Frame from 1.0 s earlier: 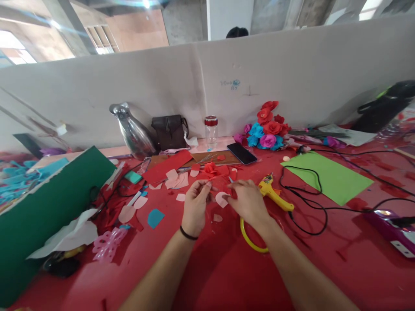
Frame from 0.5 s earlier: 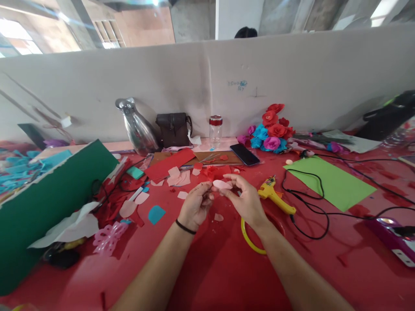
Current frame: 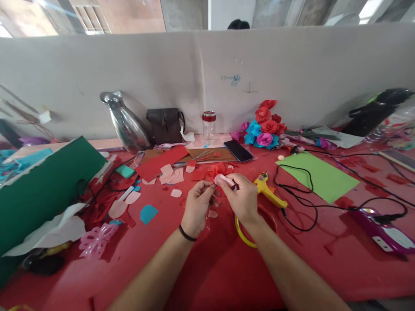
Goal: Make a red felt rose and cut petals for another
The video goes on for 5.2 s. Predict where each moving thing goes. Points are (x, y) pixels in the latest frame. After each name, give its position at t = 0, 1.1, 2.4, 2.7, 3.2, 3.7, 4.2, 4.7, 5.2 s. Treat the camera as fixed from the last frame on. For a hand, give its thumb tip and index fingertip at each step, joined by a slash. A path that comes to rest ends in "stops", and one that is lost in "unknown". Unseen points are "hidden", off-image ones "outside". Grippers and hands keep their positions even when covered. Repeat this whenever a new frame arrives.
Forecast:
red felt rose on a wire stem: (216, 172) (218, 174) (210, 181) (209, 182) (207, 178) (208, 173) (214, 173) (215, 175) (204, 173)
pink petal template: (224, 180) (230, 178) (231, 172) (207, 198) stops
left hand: (217, 185)/(215, 188) (217, 185)/(215, 187) (213, 188)/(204, 183) (211, 188)/(205, 182) (207, 184)/(202, 178) (200, 182)/(200, 180) (203, 184)/(206, 183) (203, 189)/(210, 184) (201, 185)/(204, 182)
right hand: (219, 179)/(222, 184) (227, 178)/(228, 181) (232, 175)/(230, 179) (224, 179)/(219, 186) (254, 163)/(247, 178) (232, 176)/(232, 174) (218, 184)/(218, 182) (217, 192)/(210, 191) (217, 199)/(211, 199)

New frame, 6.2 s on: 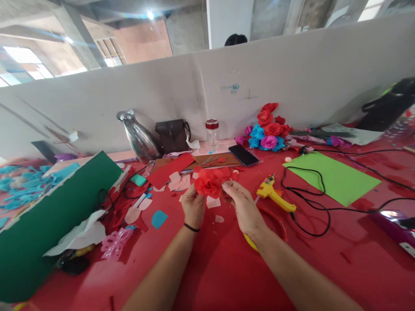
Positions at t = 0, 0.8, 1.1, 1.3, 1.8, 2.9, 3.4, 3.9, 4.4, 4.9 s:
right hand: (223, 187)/(222, 190) (222, 187)/(223, 189) (223, 186)/(225, 188) (224, 186)/(225, 189) (226, 184)/(228, 187) (238, 178)/(237, 178) (230, 184)/(230, 184) (217, 191)/(217, 198) (225, 188)/(225, 194) (239, 182)/(238, 190)

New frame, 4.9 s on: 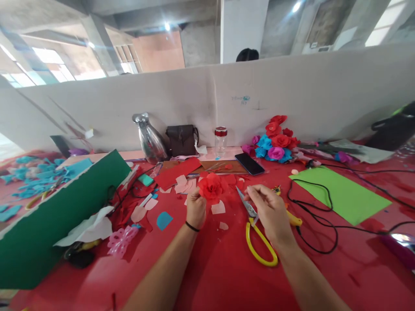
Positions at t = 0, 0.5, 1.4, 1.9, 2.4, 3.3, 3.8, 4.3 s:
red felt rose on a wire stem: (211, 187) (210, 185) (196, 179) (200, 181) (204, 182) (204, 182) (204, 182) (201, 180)
scissors with yellow and red handles: (253, 220) (254, 218) (242, 212) (232, 206) stops
left hand: (212, 192)/(212, 191) (211, 190)/(210, 189) (192, 186)/(194, 187) (198, 186)/(198, 184) (198, 185)/(198, 184) (198, 185)/(198, 183) stops
right hand: (247, 190)/(245, 197) (266, 238)/(261, 220) unknown

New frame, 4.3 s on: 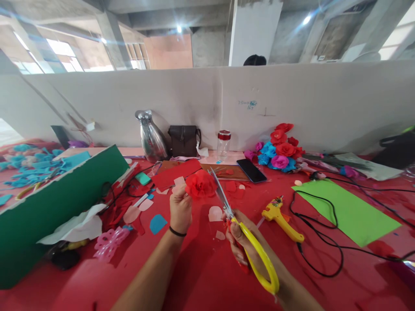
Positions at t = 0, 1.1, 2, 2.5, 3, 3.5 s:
red felt rose on a wire stem: (200, 185) (195, 182) (189, 181) (187, 182) (196, 187) (203, 189)
scissors with yellow and red handles: (233, 219) (231, 221) (230, 223) (231, 221) (238, 214) (245, 207)
left hand: (198, 193)/(197, 185) (198, 187)/(196, 184) (195, 185)/(192, 184) (191, 184)/(188, 183) (195, 189)/(194, 185) (199, 192)/(200, 190)
right hand: (229, 221)/(224, 225) (227, 225)/(226, 232) (226, 229)/(229, 238) (226, 225)/(229, 236) unknown

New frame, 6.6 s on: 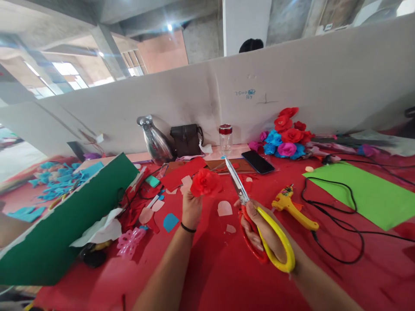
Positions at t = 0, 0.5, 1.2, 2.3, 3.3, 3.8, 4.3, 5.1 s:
red felt rose on a wire stem: (203, 182) (200, 178) (234, 199) (246, 184) (197, 168) (204, 170) (213, 172) (225, 178)
scissors with yellow and red handles: (248, 203) (237, 219) (232, 228) (236, 230) (234, 226) stops
yellow hot glue gun: (287, 203) (287, 203) (287, 203) (287, 203) (287, 203) (284, 203) (285, 195) (264, 200)
right hand: (245, 202)/(235, 209) (230, 226)/(235, 213) (238, 231)/(238, 226) (247, 197)/(247, 202) (229, 215)/(234, 233) (292, 211)/(289, 201) (293, 202)/(293, 190) (254, 212)/(260, 216)

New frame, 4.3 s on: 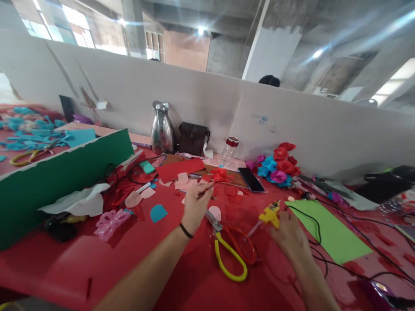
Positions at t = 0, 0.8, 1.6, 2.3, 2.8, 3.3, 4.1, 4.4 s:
red felt rose on a wire stem: (219, 176) (226, 184) (232, 189) (232, 189) (231, 188) (232, 188) stops
yellow hot glue gun: (270, 215) (264, 212) (255, 212) (256, 212) (255, 212) (251, 214) stops
left hand: (215, 189)/(217, 185) (221, 195)/(221, 192) (218, 199)/(223, 195) stops
right hand: (276, 223)/(277, 213) (251, 221)/(252, 226) (244, 217)/(249, 227) (247, 215)/(247, 224) (246, 218)/(246, 225) (243, 220)/(245, 226) (238, 221)/(242, 228) (242, 219)/(246, 227)

